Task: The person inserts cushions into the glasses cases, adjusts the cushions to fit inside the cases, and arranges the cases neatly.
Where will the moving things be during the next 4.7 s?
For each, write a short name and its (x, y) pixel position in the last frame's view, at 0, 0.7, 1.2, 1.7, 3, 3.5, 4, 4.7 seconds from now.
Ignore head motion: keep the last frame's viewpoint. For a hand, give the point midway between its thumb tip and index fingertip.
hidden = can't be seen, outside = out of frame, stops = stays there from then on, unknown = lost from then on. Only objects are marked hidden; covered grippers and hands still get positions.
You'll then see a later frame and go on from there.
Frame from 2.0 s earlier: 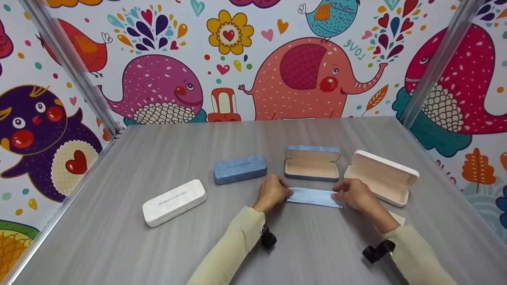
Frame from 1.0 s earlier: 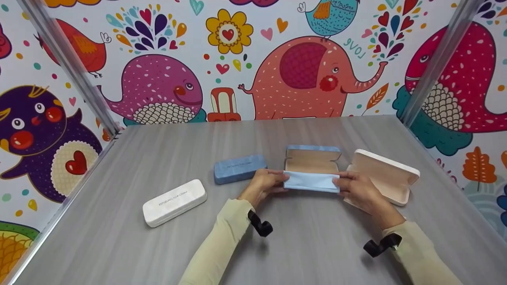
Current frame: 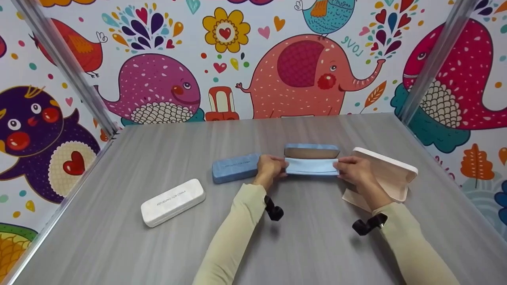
left hand: (287, 167) (286, 162) (286, 165) (286, 165) (281, 157) (288, 148) (290, 153) (290, 156)
right hand: (333, 167) (332, 164) (333, 166) (333, 167) (340, 155) (337, 149) (334, 154) (332, 156)

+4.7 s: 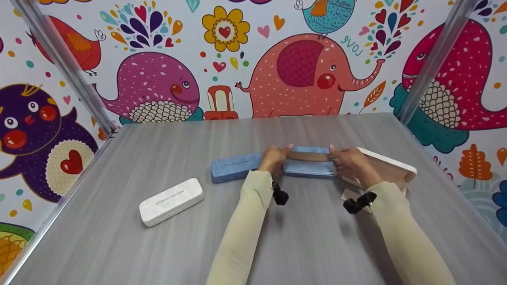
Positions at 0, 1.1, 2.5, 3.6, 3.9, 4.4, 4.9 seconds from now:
left hand: (289, 156) (288, 156) (287, 163) (287, 167) (286, 167) (289, 162) (304, 166)
right hand: (331, 156) (331, 159) (332, 167) (331, 171) (331, 171) (336, 163) (351, 176)

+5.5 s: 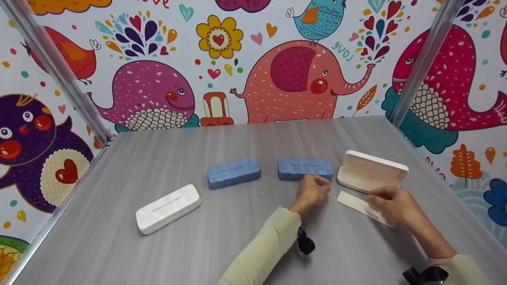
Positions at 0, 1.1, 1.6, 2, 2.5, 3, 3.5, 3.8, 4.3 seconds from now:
cream cloth cushion: (366, 209) (369, 209) (368, 209) (370, 206) (369, 198) (368, 185) stops
left hand: (330, 191) (341, 193) (342, 196) unknown
right hand: (368, 200) (387, 216) (388, 219) (390, 215) (388, 205) (389, 193) (392, 187) stops

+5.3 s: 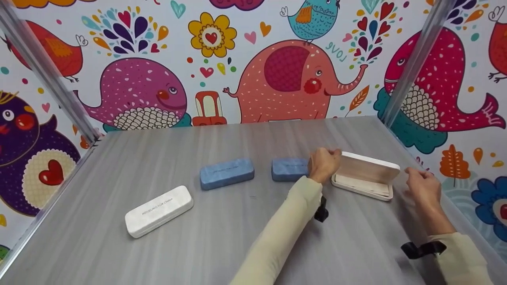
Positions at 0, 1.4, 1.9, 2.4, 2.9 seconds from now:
right hand: (411, 173) (395, 176) (394, 177) (394, 178) (392, 180)

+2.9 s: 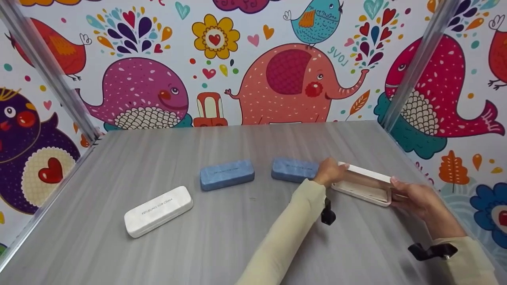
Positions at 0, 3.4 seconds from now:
left hand: (344, 172) (335, 185)

